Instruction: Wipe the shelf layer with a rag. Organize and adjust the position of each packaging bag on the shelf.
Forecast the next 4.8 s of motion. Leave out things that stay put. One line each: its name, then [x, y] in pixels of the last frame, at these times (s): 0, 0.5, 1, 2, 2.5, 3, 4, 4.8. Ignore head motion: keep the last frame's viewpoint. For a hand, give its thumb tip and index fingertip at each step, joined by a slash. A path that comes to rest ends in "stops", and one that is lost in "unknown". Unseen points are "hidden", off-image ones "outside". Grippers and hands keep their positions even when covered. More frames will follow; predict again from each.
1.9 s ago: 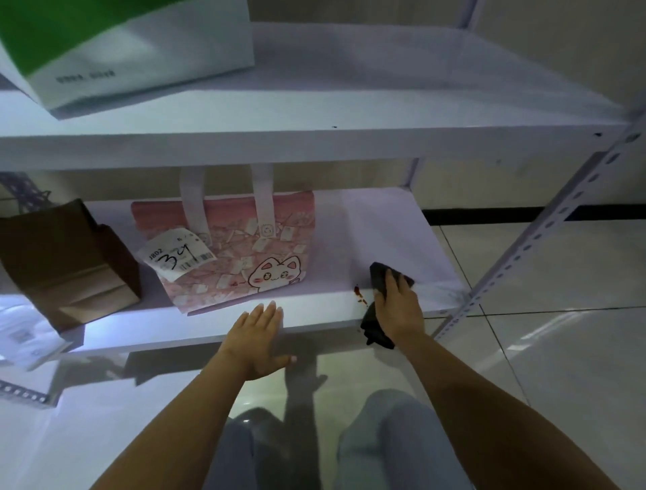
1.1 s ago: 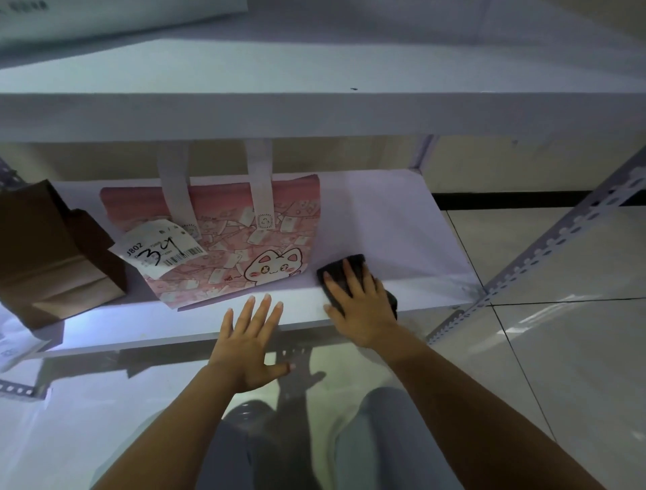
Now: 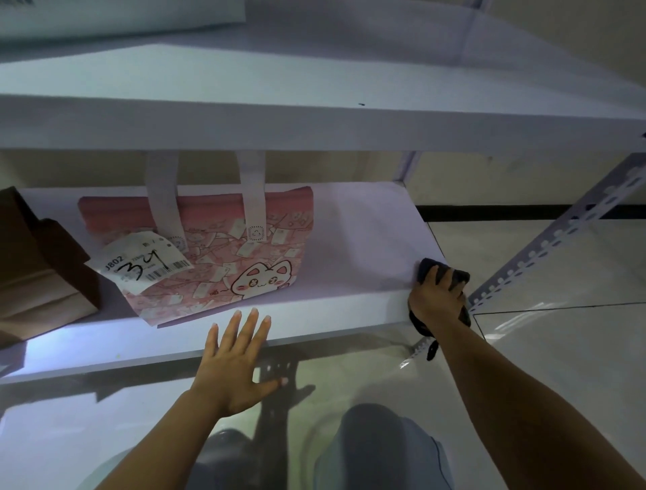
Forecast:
black rag: [441, 295] [330, 318] [369, 313] outside [541, 89] [536, 95] [522, 52] [522, 52]
green bag numbered 14: [101, 18] [101, 18] [101, 18] [101, 18] [101, 18] [101, 18] outside hidden
left hand: [283, 375]/[263, 328] [287, 376]/[266, 314] [288, 379]/[266, 312] unknown
right hand: [419, 286]/[436, 267] [315, 321]/[314, 293] [348, 312]/[354, 293] unknown

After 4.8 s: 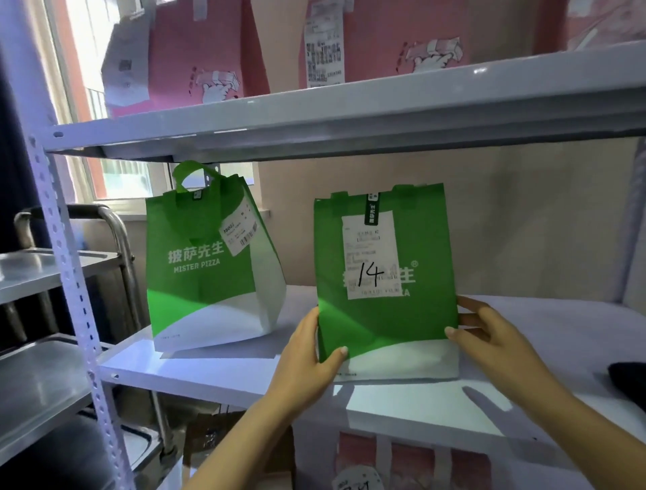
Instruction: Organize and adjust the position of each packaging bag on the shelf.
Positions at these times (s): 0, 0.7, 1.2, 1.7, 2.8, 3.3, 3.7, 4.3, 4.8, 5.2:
green bag numbered 14: [386, 283] [388, 232] stops
left hand: [346, 347]/[339, 303] [315, 292]/[303, 259] outside outside outside outside outside outside outside [255, 99]/[274, 99]
right hand: [448, 326]/[445, 299] [465, 268]/[456, 255] outside outside outside outside outside outside outside [482, 49]/[461, 88]

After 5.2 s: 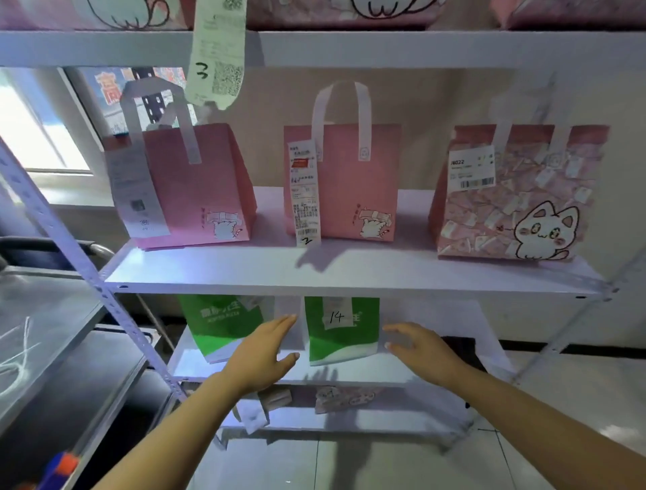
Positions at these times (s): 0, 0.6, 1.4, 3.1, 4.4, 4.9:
plain pink bag numbered 2: [341, 183] [341, 183] [345, 200] outside hidden outside
pink cat-pattern bag numbered 046: [570, 13] [570, 13] [570, 13] outside hidden outside
left hand: [301, 349]/[295, 308] [289, 265]/[283, 234] [283, 210]/[286, 199] outside unknown
right hand: [386, 342]/[380, 325] [398, 241]/[397, 225] [395, 229]/[389, 225] outside unknown

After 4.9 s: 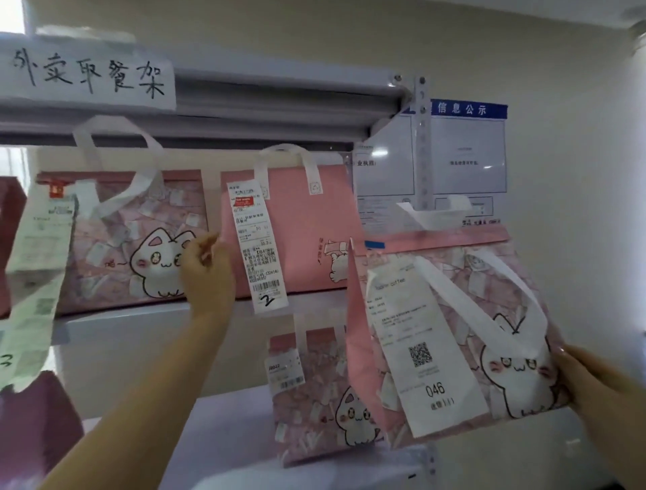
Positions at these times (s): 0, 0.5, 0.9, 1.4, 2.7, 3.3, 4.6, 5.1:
plain pink bag numbered 2: [291, 230] [295, 232] [295, 232] [295, 232] [295, 232] [295, 232] [295, 232] [259, 233]
pink cat-pattern bag numbered 046: [459, 333] [266, 456] [193, 446] [171, 448] [178, 415] stops
pink cat-pattern bag numbered 3: [121, 242] [121, 242] [121, 242] [121, 242] [93, 239] [131, 198] [395, 200] [401, 192]
left hand: [221, 242]/[221, 233] [191, 450]/[194, 436] [126, 443]/[130, 426] [93, 449]/[86, 426] [20, 275]/[19, 268] outside [245, 236]/[230, 231] [205, 226]/[212, 234]
right hand: [565, 360]/[544, 355] [356, 455]/[343, 463] [261, 464]/[254, 464] [245, 452]/[257, 423] [158, 276]/[170, 255] [252, 236]/[244, 231] [465, 214]/[471, 212] [472, 217]/[475, 208]

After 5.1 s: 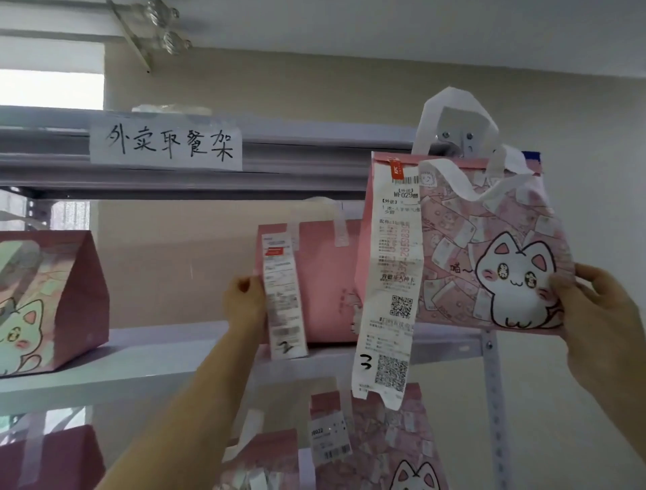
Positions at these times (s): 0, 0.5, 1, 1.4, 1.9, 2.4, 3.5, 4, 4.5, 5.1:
plain pink bag numbered 2: [311, 283] [216, 289] [218, 290] [221, 288] [230, 308] stops
pink cat-pattern bag numbered 3: [466, 245] [397, 252] [368, 285] [363, 280] [332, 290] stops
left hand: [258, 276]/[263, 283] [137, 281]/[142, 293] [142, 290]/[143, 296] [142, 302]/[156, 299] [166, 399]/[156, 371] outside outside outside outside outside
right hand: [552, 272]/[556, 264] [461, 274]/[457, 269] [425, 300]/[424, 294] [427, 300]/[437, 287] [381, 387]/[377, 374] outside outside outside outside outside

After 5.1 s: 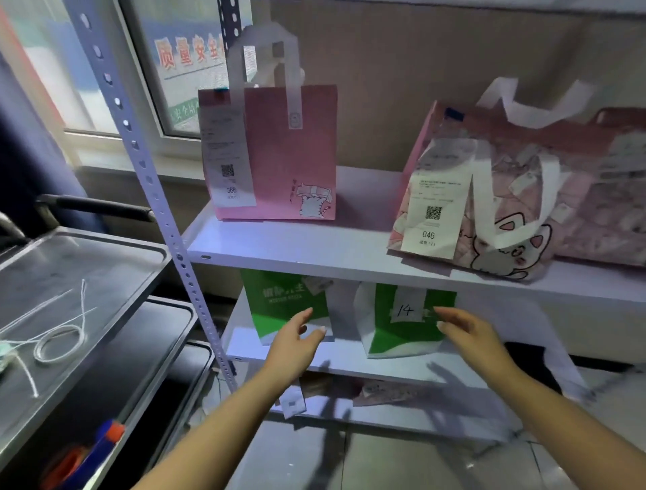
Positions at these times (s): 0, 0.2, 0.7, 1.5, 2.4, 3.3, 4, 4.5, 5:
green bag numbered 14: [406, 319] [406, 319] [406, 319] [413, 381] [347, 352] [391, 234] [395, 197] [466, 242] [453, 218]
plain pink bag numbered 366: [270, 154] [270, 154] [270, 154] [270, 154] [270, 154] [270, 154] [267, 159] [260, 196] [107, 249]
left hand: [323, 325]/[311, 304] [342, 318]/[327, 302] [370, 308]/[356, 297] [385, 370]/[386, 375] [272, 291]/[293, 286] [229, 171]/[193, 160] [229, 155]/[220, 169] [215, 176]/[219, 168] outside
right hand: [439, 325]/[432, 309] [463, 326]/[466, 311] [448, 322]/[460, 307] [468, 383]/[454, 374] [438, 315]/[424, 298] [454, 204]/[456, 182] [461, 136]/[456, 120] [626, 176]/[550, 158] [558, 148]/[559, 129]

